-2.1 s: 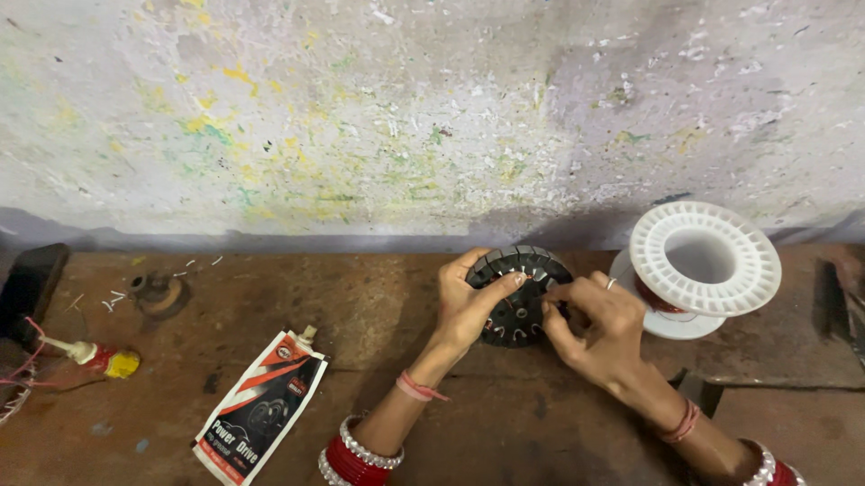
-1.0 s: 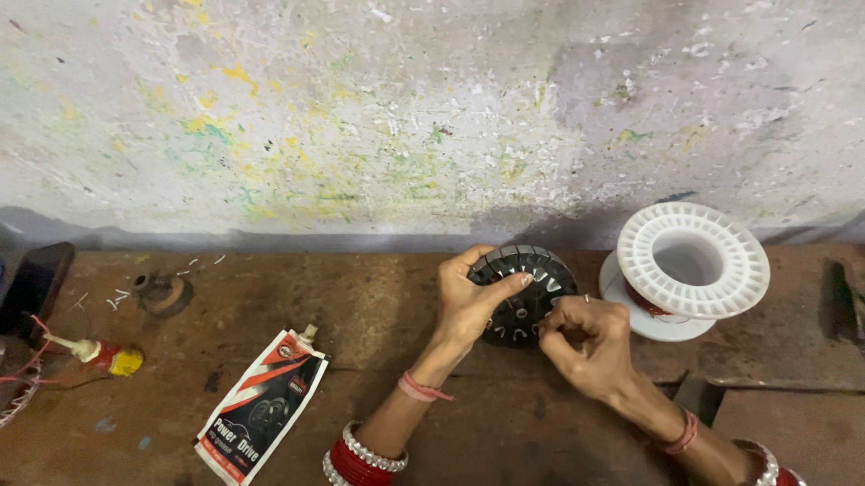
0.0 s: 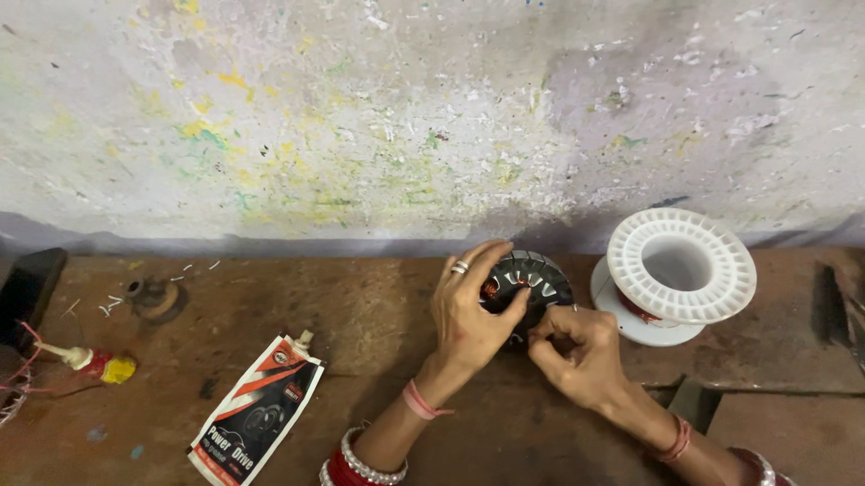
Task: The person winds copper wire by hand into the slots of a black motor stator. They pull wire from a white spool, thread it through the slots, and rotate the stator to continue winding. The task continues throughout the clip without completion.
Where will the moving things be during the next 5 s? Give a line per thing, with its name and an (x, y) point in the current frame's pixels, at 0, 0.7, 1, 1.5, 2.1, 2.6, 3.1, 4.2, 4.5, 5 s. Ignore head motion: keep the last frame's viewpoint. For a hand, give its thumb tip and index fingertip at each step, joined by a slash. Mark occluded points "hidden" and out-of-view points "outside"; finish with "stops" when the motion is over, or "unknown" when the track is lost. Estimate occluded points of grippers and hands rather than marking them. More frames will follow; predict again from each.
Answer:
left hand: (523, 290)/(506, 246) (520, 282)/(506, 247) (519, 285)/(506, 249) (520, 282)/(509, 246) (532, 322)/(534, 291) (529, 288)/(520, 278) (518, 285)/(511, 284) (521, 283)/(484, 265) (520, 285)/(480, 238) (518, 286)/(506, 259)
right hand: (539, 340)/(541, 340) (539, 336)/(541, 338) (537, 339)/(539, 343) (539, 337)/(544, 338) (563, 323)/(562, 317) (536, 253)/(536, 242) (522, 227)/(519, 223) (535, 242)/(536, 235) (538, 246)/(537, 239) (543, 250)/(542, 244)

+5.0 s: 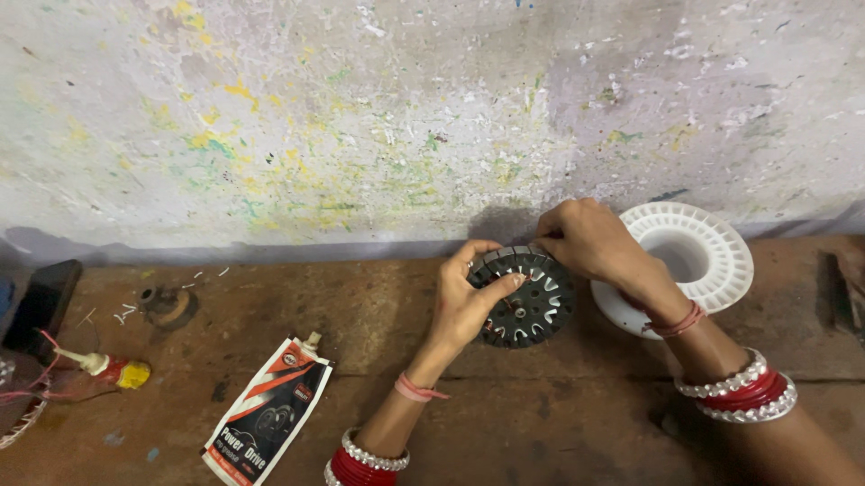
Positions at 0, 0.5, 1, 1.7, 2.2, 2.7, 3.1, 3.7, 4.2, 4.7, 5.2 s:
white spool of copper wire: (673, 267) (673, 267) (673, 267) (673, 267) (673, 267) (673, 267) (643, 286) (702, 243) (719, 240) stops
left hand: (518, 279)/(505, 253) (517, 277)/(509, 260) (515, 277)/(506, 262) (514, 276)/(503, 254) (510, 292)/(514, 273) (521, 294)/(514, 273) (527, 305)/(530, 289) (531, 306)/(529, 289) (539, 309)/(527, 292) (528, 291)/(518, 289) (521, 282)/(517, 273)
right hand: (541, 244)/(541, 238) (561, 248)/(553, 243) (552, 300)/(539, 294) (550, 307)/(530, 299) (551, 310)/(535, 304) (547, 312)/(535, 305) (589, 235)/(639, 222) (664, 273)/(677, 179) (707, 260)/(688, 175) (572, 279)/(555, 267) (521, 227)/(524, 225)

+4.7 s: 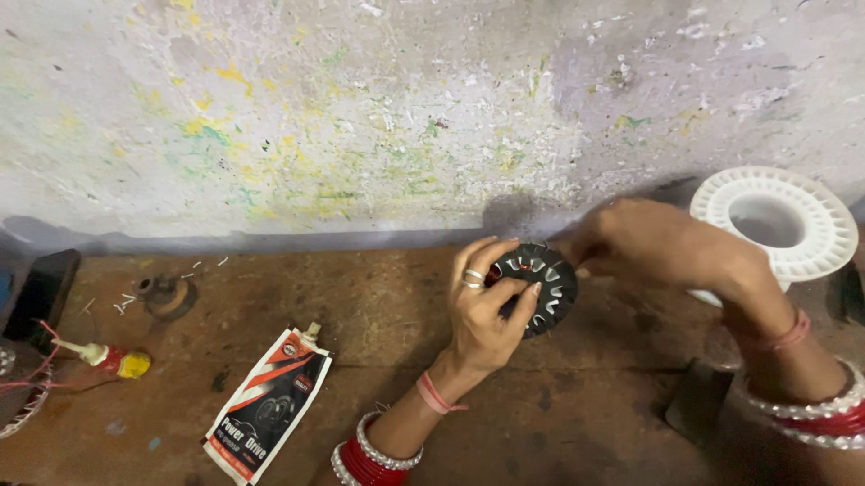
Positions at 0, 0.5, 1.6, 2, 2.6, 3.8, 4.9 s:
left hand: (535, 287)/(525, 285) (528, 277)/(523, 267) (529, 278)/(518, 279) (519, 271)/(504, 255) (515, 286)/(524, 265) (512, 287)/(489, 216) (520, 274)/(520, 255)
right hand: (581, 274)/(563, 262) (528, 220)/(531, 217) (525, 230)/(527, 228) (534, 243)/(528, 238) (532, 252)/(532, 248) (582, 215)/(581, 203) (571, 304)/(554, 292)

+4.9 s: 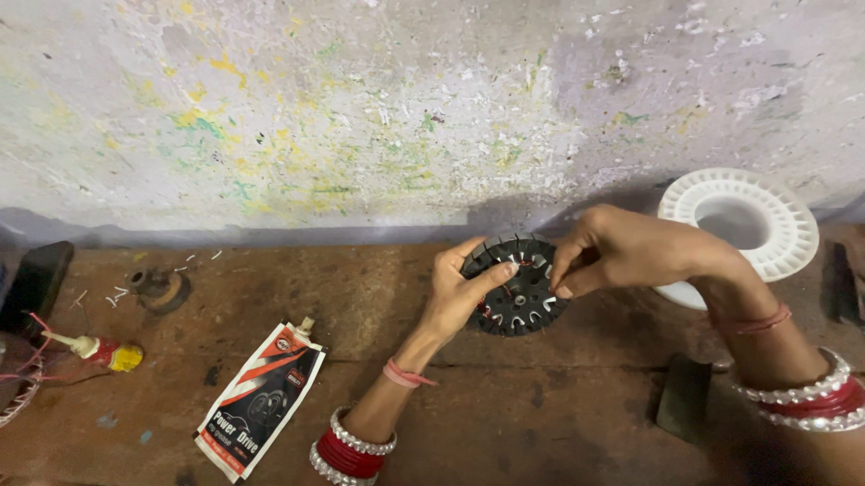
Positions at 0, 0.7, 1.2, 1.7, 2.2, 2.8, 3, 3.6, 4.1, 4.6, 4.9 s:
left hand: (512, 269)/(513, 250) (518, 268)/(512, 236) (515, 267)/(510, 235) (518, 297)/(525, 270) (528, 285)/(523, 274) (517, 274)/(508, 268) (516, 273)/(508, 270) (517, 274)/(508, 269) (516, 274)/(503, 272) (510, 271)/(500, 263) (507, 274)/(520, 260)
right hand: (562, 299)/(546, 288) (557, 309)/(532, 304) (550, 309)/(530, 308) (560, 314)/(533, 307) (557, 260)/(544, 249) (521, 222)/(521, 220) (521, 221)/(521, 220) (514, 221)/(515, 218) (515, 230)/(516, 230) (517, 243)/(509, 241) (518, 246)/(513, 245)

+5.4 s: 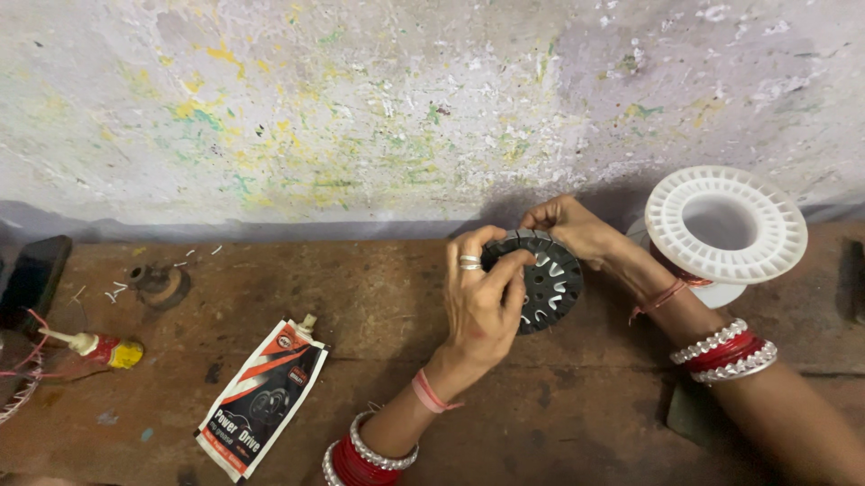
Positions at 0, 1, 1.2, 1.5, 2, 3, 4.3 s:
left hand: (519, 270)/(527, 256) (528, 279)/(531, 261) (525, 257)/(483, 206) (538, 258)/(503, 198) (533, 262)/(510, 214) (524, 259)/(507, 227) (531, 292)/(534, 269)
right hand: (527, 244)/(522, 242) (525, 247)/(531, 251) (525, 246)/(532, 251) (521, 247)/(531, 252) (555, 223)/(550, 221) (558, 293)/(533, 281) (574, 293)/(549, 277)

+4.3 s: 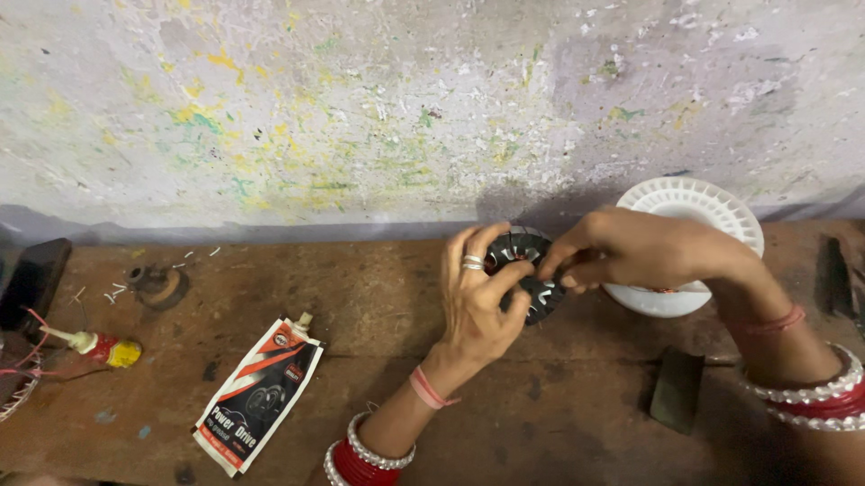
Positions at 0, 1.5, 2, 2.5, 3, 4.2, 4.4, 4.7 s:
black motor stator: (518, 275) (516, 275) (514, 275) (516, 276) (518, 279) (525, 287) stops
left hand: (522, 289)/(524, 267) (517, 269)/(510, 264) (511, 267)/(503, 269) (516, 267)/(505, 271) (517, 263)/(480, 208) (516, 287)/(521, 245) (518, 289)/(525, 248) (522, 295)/(531, 254)
right hand: (563, 289)/(540, 275) (526, 206)/(524, 206) (507, 206)/(510, 204) (519, 216)/(526, 207) (537, 224)/(540, 212) (545, 232)/(544, 224) (544, 236)/(545, 225) (541, 239)/(546, 229)

